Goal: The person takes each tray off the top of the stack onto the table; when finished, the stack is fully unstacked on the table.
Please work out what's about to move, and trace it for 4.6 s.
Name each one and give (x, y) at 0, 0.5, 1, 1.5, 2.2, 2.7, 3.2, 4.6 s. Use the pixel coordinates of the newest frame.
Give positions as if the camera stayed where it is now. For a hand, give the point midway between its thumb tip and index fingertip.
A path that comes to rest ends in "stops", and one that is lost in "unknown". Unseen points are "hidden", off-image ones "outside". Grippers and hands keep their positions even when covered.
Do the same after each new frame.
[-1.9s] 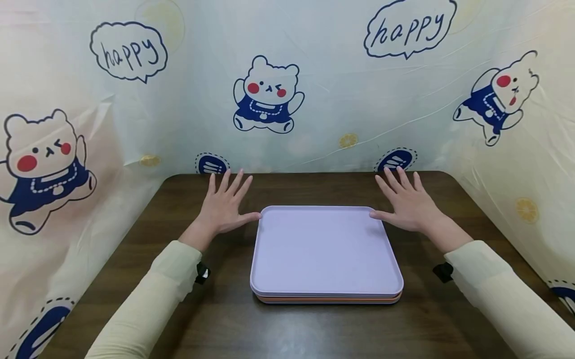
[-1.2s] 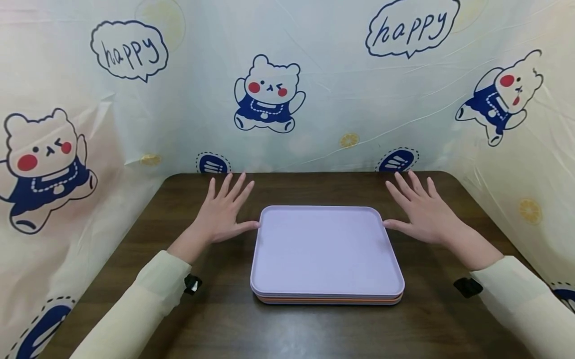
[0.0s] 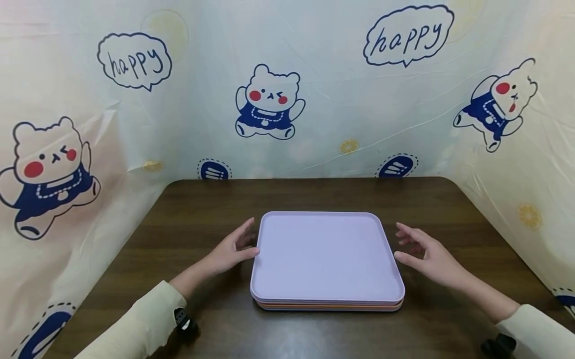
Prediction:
lavender plastic tray: (326, 255) (326, 255) (326, 256) (326, 255) (326, 255) (327, 252) (328, 249) (331, 211)
right hand: (387, 239) (385, 249) (381, 256) (381, 256) (380, 256) (384, 248) (385, 243) (386, 212)

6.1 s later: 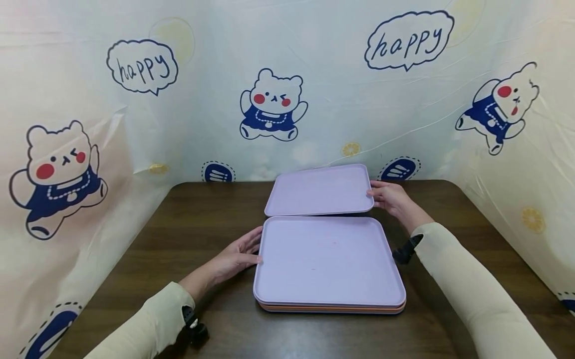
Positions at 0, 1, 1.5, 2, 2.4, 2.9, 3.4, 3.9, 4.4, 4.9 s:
right hand: (360, 187) (362, 197) (362, 205) (361, 205) (361, 205) (367, 204) (376, 209) (383, 217) (382, 236) (376, 245)

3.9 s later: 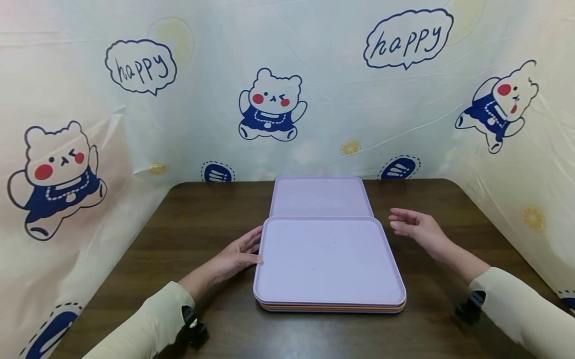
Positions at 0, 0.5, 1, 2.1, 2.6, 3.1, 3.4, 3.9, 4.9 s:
lavender plastic tray: (328, 259) (328, 259) (328, 259) (328, 260) (330, 256) (330, 256) (330, 256) (330, 254) (346, 241)
right hand: (383, 217) (382, 236) (376, 244) (377, 250) (379, 242) (379, 244) (383, 248) (386, 249) (399, 239)

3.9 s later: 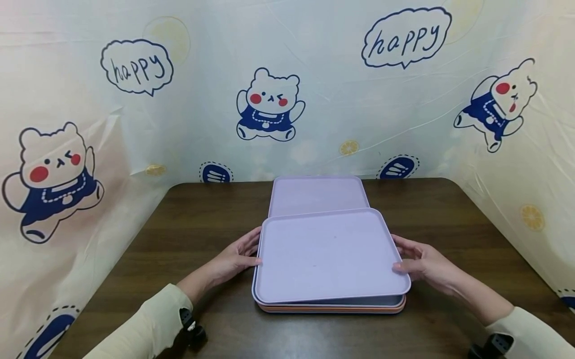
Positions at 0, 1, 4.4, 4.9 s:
lavender plastic tray: (329, 254) (345, 241) hidden hidden
right hand: (385, 249) (398, 240) unknown

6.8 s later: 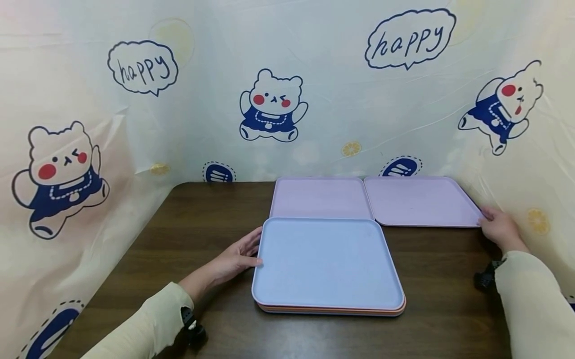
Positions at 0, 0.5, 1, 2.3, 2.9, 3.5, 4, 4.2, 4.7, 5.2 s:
right hand: (474, 213) (473, 201) (432, 203) (379, 252) (377, 255) (380, 254) (383, 249) (384, 247) (386, 251) (388, 246)

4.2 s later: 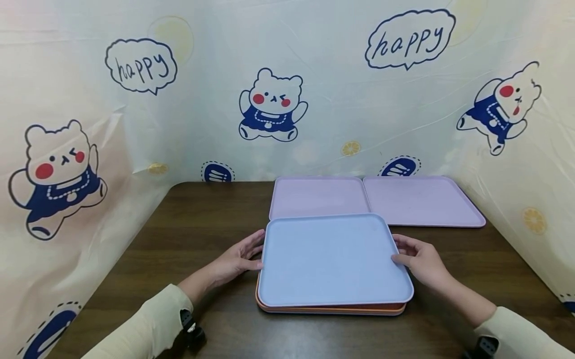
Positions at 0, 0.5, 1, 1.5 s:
light blue plastic tray: (332, 259) (333, 259) (335, 258) (353, 256)
right hand: (384, 246) (386, 251) (388, 245) (402, 242)

